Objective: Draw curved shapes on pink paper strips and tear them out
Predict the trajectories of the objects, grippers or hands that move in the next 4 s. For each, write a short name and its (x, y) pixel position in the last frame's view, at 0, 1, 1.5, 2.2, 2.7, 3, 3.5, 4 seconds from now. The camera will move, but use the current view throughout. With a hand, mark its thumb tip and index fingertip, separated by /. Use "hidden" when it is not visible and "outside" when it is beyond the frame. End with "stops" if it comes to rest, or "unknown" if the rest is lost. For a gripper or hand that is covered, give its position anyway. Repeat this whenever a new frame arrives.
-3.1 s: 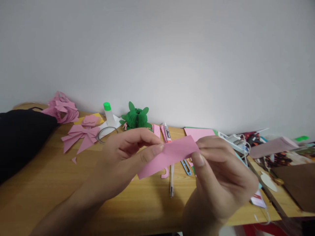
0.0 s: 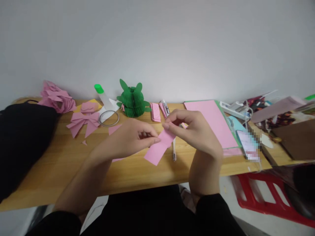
white and clear pen: (174, 148) (173, 130) (174, 134) (165, 135) stops
curved pink paper template: (168, 139) (168, 139) (165, 141) (158, 143) stops
left hand: (159, 138)/(154, 147) (155, 149)/(156, 143) (155, 150)/(157, 143) (156, 150)/(155, 138) (155, 150)/(156, 138) (155, 150)/(155, 138) (154, 149)/(156, 138) (155, 152)/(156, 138)
right hand: (163, 125)/(166, 130) (167, 133)/(170, 137) (166, 136)/(168, 141) (159, 139)/(161, 142) stops

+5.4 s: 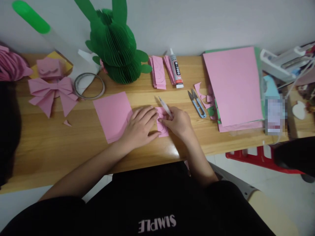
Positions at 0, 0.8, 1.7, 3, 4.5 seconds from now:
white and clear pen: (166, 109) (170, 108) (185, 124) (178, 124) (185, 119)
left hand: (159, 130)/(159, 116) (159, 131)/(159, 118) (159, 131)/(160, 122) (160, 131)/(161, 121) (160, 130)/(161, 120)
right hand: (160, 120)/(164, 117) (165, 115)/(167, 103) (166, 114)/(167, 115) (160, 116)/(161, 114) (164, 116)/(165, 116)

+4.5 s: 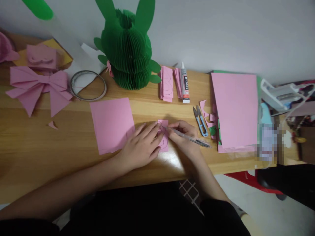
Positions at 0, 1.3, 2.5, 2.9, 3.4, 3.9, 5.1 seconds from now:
white and clear pen: (190, 138) (190, 146) (188, 143) (189, 143) (186, 147) (187, 144) (182, 136)
left hand: (161, 145)/(162, 133) (159, 145)/(161, 134) (159, 144)/(161, 134) (159, 144)/(161, 134) (158, 144)/(161, 133) (158, 144)/(161, 135) (158, 145)/(160, 139)
right hand: (167, 131)/(167, 130) (168, 139)/(169, 139) (168, 134)/(169, 133) (168, 135)/(169, 134) (167, 140)/(168, 140) (168, 136)/(168, 134) (162, 131)/(161, 128)

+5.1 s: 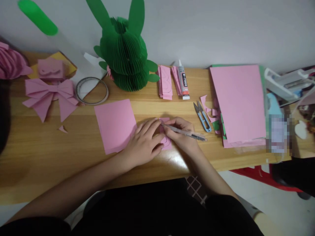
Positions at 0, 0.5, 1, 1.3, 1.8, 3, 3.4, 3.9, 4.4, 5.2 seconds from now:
white and clear pen: (184, 132) (186, 133) (189, 129) (191, 126) (186, 122) (192, 129) (189, 131) (188, 131) (190, 126) (195, 130)
right hand: (163, 128)/(163, 126) (166, 129)/(166, 128) (168, 130)/(170, 131) (168, 129)/(170, 130) (166, 131)/(166, 130) (168, 129)/(170, 129) (166, 129)/(167, 128) (166, 130)/(167, 129) (167, 130)/(168, 130) (171, 129)/(172, 129)

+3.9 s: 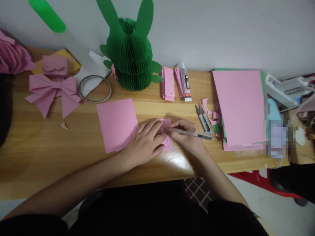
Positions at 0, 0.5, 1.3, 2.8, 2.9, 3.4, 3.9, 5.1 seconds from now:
white and clear pen: (190, 133) (191, 128) (196, 132) (184, 170) (182, 172) (179, 169) (180, 172) (196, 152)
left hand: (162, 144)/(165, 134) (162, 144)/(165, 133) (162, 143)/(165, 134) (162, 143)/(165, 135) (162, 143)/(165, 135) (159, 141)/(163, 133) (149, 162)/(159, 147) (150, 167)/(162, 148)
right hand: (167, 131)/(168, 130) (168, 131)/(169, 131) (172, 130)/(173, 130) (170, 156)/(169, 145) (169, 155)/(167, 146) (169, 150)/(165, 145) (169, 151)/(165, 146) (173, 140)/(172, 138)

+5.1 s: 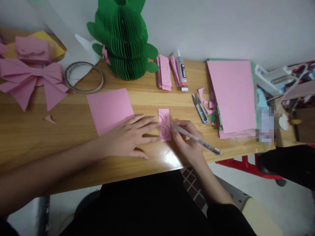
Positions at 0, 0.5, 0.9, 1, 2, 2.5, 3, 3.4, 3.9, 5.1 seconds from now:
white and clear pen: (196, 139) (187, 134) (187, 134) (187, 134) (189, 133) (195, 137) (196, 141) (193, 141) (190, 141) (190, 142)
right hand: (172, 130)/(171, 127) (162, 130)/(162, 129) (163, 130)/(162, 128) (163, 130)/(162, 128) (164, 130)/(164, 128) (168, 132)/(168, 131) (170, 136)/(170, 135) (169, 137)/(167, 138) (165, 139)/(162, 138) (167, 138)/(165, 138)

